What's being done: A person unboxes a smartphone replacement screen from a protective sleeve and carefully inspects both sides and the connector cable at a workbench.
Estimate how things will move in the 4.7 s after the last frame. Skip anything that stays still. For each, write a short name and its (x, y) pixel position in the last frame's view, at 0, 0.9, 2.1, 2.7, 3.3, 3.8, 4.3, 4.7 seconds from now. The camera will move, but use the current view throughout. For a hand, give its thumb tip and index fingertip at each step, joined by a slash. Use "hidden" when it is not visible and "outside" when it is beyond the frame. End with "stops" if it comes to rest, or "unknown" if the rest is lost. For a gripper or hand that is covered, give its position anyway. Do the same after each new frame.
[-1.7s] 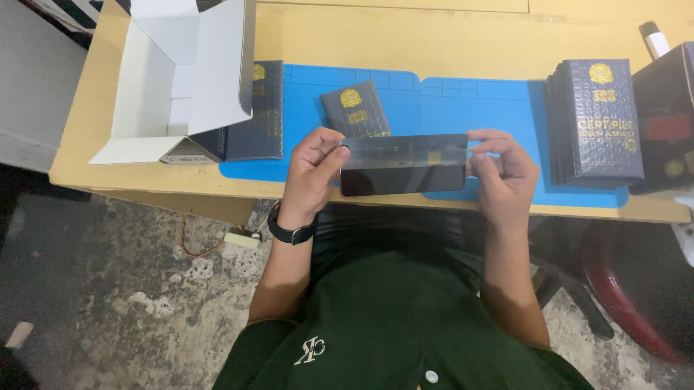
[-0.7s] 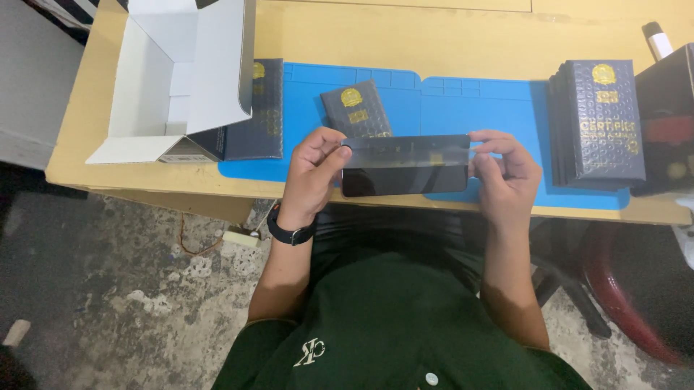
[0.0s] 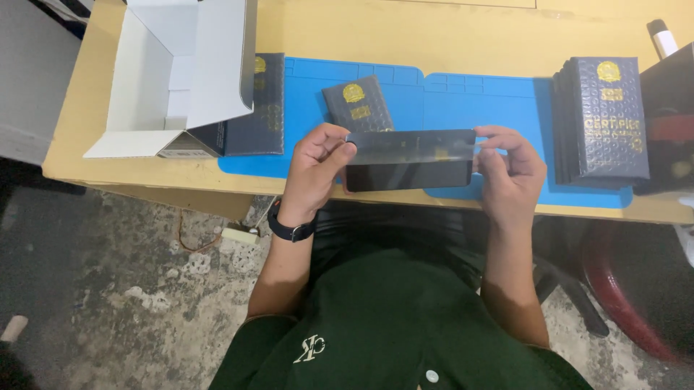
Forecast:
smartphone replacement screen with orange flex cable: (410, 160) (420, 159) (403, 113) (419, 134) (405, 108) (424, 138) (429, 147) (421, 123)
left hand: (348, 146)/(350, 141) (356, 149)/(359, 140) (353, 143)/(339, 109) (368, 156)/(370, 128) (352, 144)/(346, 112) (375, 169)/(379, 133) (378, 177)/(384, 145) (378, 180)/(374, 134)
right hand: (489, 148)/(486, 149) (499, 148)/(496, 151) (471, 161)/(453, 151) (445, 176)/(443, 132) (463, 153)/(460, 128) (466, 146)/(455, 126) (512, 137)/(460, 162) (408, 182)/(398, 157)

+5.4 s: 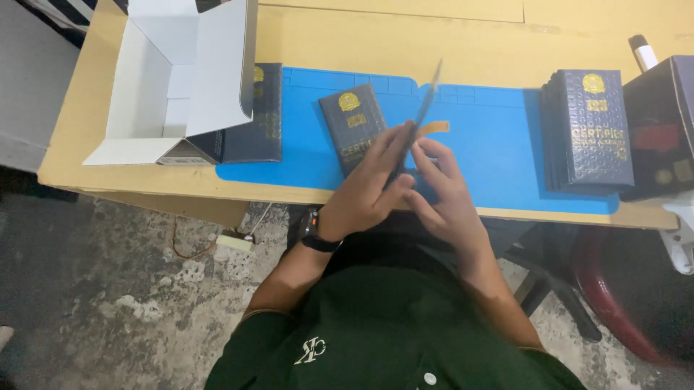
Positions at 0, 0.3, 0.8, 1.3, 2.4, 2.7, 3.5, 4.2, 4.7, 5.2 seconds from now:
smartphone replacement screen with orange flex cable: (415, 127) (370, 113) (353, 110) (368, 117) (372, 119) (371, 119) (331, 101) (376, 116) (393, 126) (393, 125)
left hand: (413, 177)/(415, 120) (358, 145)/(379, 127) (361, 183)/(365, 116) (372, 191)/(363, 108) (379, 191)/(352, 105) (374, 193)/(348, 108) (352, 163)/(326, 101) (376, 176)/(358, 104) (408, 197)/(383, 118) (400, 190)/(386, 118)
right hand: (405, 191)/(411, 144) (401, 205)/(399, 151) (397, 212)/(382, 182) (405, 213)/(385, 192) (419, 215)/(399, 196) (417, 216)/(398, 197) (416, 229)/(397, 212) (392, 192)/(396, 157) (400, 190)/(405, 160) (401, 190)/(405, 161)

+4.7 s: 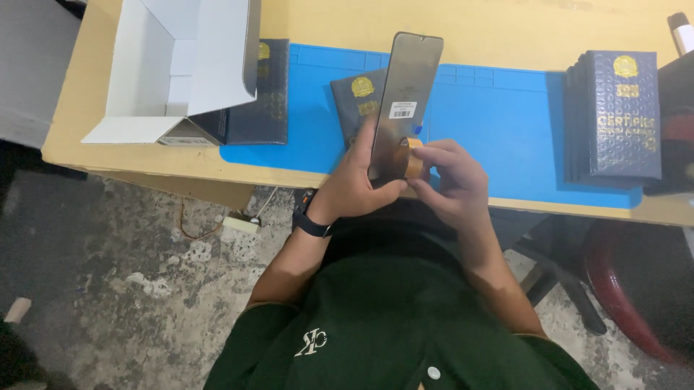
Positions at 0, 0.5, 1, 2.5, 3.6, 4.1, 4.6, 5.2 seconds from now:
smartphone replacement screen with orange flex cable: (404, 109) (405, 108) (392, 98) (377, 96) (390, 101) (424, 132) (448, 161) (450, 173)
left hand: (418, 185)/(394, 100) (409, 177)/(398, 100) (382, 162)/(371, 90) (408, 161)/(374, 98) (409, 175)/(376, 85) (405, 187)/(401, 100) (400, 207)/(430, 128) (397, 218)/(436, 139)
right hand: (409, 178)/(416, 146) (411, 178)/(416, 147) (423, 167)/(420, 145) (383, 178)/(427, 110) (416, 180)/(421, 165) (423, 191)/(424, 188) (500, 163)/(481, 161) (520, 170)/(524, 137)

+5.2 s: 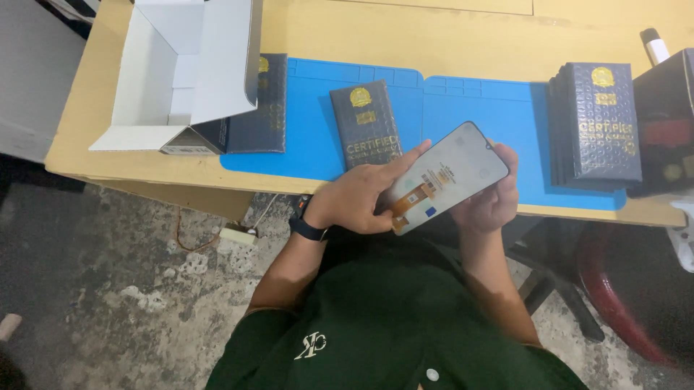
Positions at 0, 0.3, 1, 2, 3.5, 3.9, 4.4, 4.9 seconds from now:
smartphone replacement screen with orange flex cable: (444, 178) (444, 158) (440, 138) (451, 139) (411, 200) (415, 177) (446, 142) (451, 138)
left hand: (393, 221)/(429, 145) (397, 208)/(420, 136) (409, 196)/(420, 137) (418, 204)/(437, 168) (382, 176)/(387, 164) (401, 186)/(408, 160) (419, 217)/(412, 126) (418, 205)/(426, 189)
right hand: (509, 174)/(512, 143) (491, 164)/(512, 124) (438, 154)/(492, 104) (450, 153)/(480, 110) (411, 207)/(404, 139) (417, 182)/(436, 107) (443, 156)/(498, 105) (452, 150)/(510, 108)

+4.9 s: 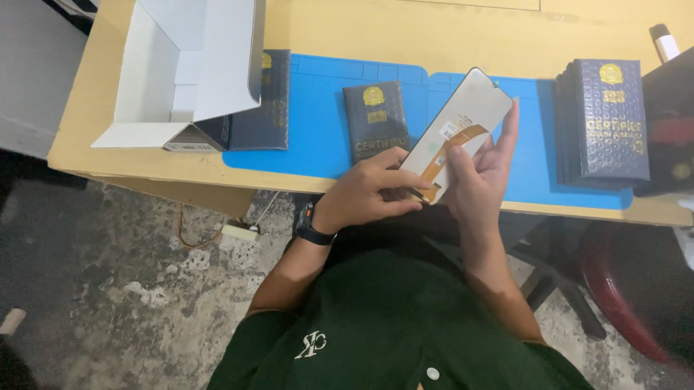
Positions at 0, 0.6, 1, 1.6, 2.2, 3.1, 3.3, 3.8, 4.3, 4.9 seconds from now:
smartphone replacement screen with orange flex cable: (455, 136) (429, 111) (428, 118) (435, 124) (420, 115) (429, 116) (427, 111) (448, 121) (497, 118) (516, 130)
left hand: (421, 205)/(430, 188) (412, 172)/(407, 116) (412, 179)/(417, 146) (415, 181)/(422, 178) (414, 182)/(422, 148) (413, 183)/(414, 134) (410, 177)/(383, 108) (410, 171)/(432, 149) (419, 181)/(417, 137) (387, 188)/(390, 175)
right hand: (456, 148)/(515, 107) (448, 151)/(461, 137) (443, 150)/(446, 146) (428, 155)/(438, 151) (433, 141)/(467, 102) (438, 138)/(472, 83) (440, 150)/(459, 109) (427, 162)/(444, 110) (495, 138)/(481, 138) (521, 138)/(501, 128)

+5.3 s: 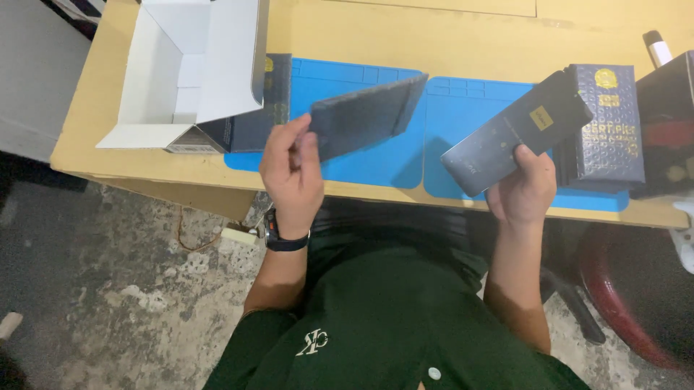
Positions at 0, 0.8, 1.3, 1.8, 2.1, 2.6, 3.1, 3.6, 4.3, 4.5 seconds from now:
smartphone replacement screen with orange flex cable: (516, 133) (512, 136) (510, 136) (511, 135) (512, 133) (515, 133) (481, 146) (464, 124) (529, 120) (519, 120)
navy bubble sleeve with gold print: (363, 118) (368, 130) (368, 129) (369, 131) (370, 129) (371, 132) (373, 136) (379, 142) (389, 145) (389, 146)
left hand: (307, 137)/(307, 118) (414, 174)/(403, 136) (412, 171)/(412, 129) (415, 171)/(439, 129) (417, 174)/(435, 142) (402, 162)/(409, 117) (400, 160)/(392, 102) (401, 171)/(404, 119) (412, 175)/(413, 113) (414, 176)/(413, 114)
right hand: (520, 139)/(505, 132) (515, 145)/(501, 143) (514, 144)/(496, 147) (514, 143)/(501, 141) (516, 141)/(500, 132) (517, 144)/(505, 133) (485, 162)/(467, 156) (464, 144)/(448, 135) (526, 146)/(510, 142) (513, 146)/(499, 169)

